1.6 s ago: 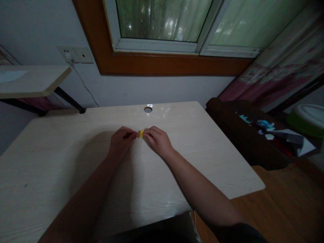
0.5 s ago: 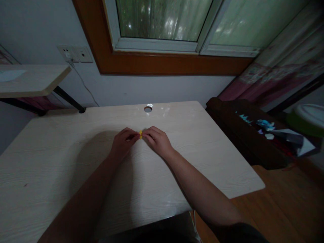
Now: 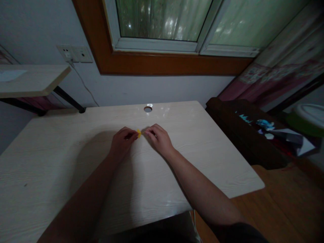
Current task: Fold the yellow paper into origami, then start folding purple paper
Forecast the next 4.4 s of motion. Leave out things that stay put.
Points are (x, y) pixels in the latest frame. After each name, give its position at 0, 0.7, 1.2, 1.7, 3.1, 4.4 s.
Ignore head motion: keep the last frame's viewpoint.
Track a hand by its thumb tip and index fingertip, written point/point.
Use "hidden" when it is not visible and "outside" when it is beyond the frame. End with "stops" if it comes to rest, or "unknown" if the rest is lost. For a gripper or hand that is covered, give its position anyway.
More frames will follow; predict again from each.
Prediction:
left hand: (138, 135)/(137, 135) (138, 135)/(137, 136) (139, 136)/(138, 135) (140, 140)/(141, 131) stops

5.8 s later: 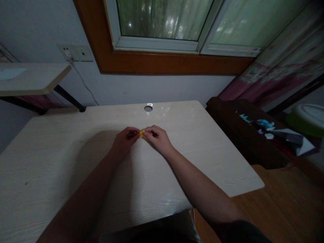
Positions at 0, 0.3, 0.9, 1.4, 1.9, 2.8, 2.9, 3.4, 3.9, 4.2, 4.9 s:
small yellow paper origami: (142, 134) (142, 134) (141, 134) (141, 133) (139, 131) (146, 126) (146, 126) (144, 132) (142, 135) stops
left hand: (140, 137)/(138, 132) (139, 134)/(134, 126) (139, 135)/(138, 137) (138, 134)/(138, 136) (137, 132)/(136, 134) (136, 131)/(134, 129) (135, 131)/(134, 128) (139, 135)/(139, 131) (139, 136)/(139, 136) stops
right hand: (145, 133)/(144, 133) (145, 133)/(145, 134) (144, 133)/(144, 134) (146, 131)/(145, 133) (142, 136)/(142, 134) (151, 127)/(150, 127) (150, 127)/(149, 128) (148, 132)/(147, 133) (146, 136)/(145, 135) stops

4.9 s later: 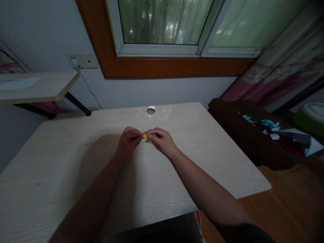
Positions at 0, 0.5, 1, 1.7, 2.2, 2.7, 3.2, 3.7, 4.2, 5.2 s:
left hand: (142, 137)/(143, 135) (142, 137)/(143, 135) (142, 138)/(142, 136) (143, 137)/(143, 134) (141, 136)/(142, 136) (143, 138)/(143, 138) (142, 138)/(139, 130) (141, 137)/(140, 134) (141, 136)/(140, 136) (136, 132)/(136, 133)

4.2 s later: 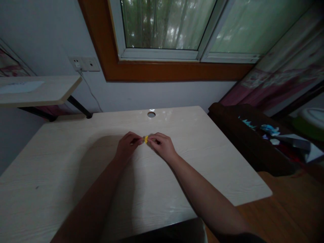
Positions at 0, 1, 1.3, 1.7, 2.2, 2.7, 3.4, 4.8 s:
small yellow paper origami: (146, 139) (146, 137) (145, 138) (146, 139) (148, 138) (158, 135) (189, 131) (191, 135)
left hand: (142, 140)/(141, 140) (137, 136)/(136, 137) (136, 136)/(136, 137) (136, 136)/(136, 138) (135, 137)/(136, 139) (135, 137)/(136, 138) (136, 137)/(137, 138) (137, 167)/(139, 145)
right hand: (149, 140)/(147, 141) (149, 138)/(148, 137) (149, 139)/(147, 138) (151, 139)/(149, 138) (156, 141)/(153, 140) (164, 137)/(162, 138) (192, 134)/(193, 134) (163, 163)/(158, 147)

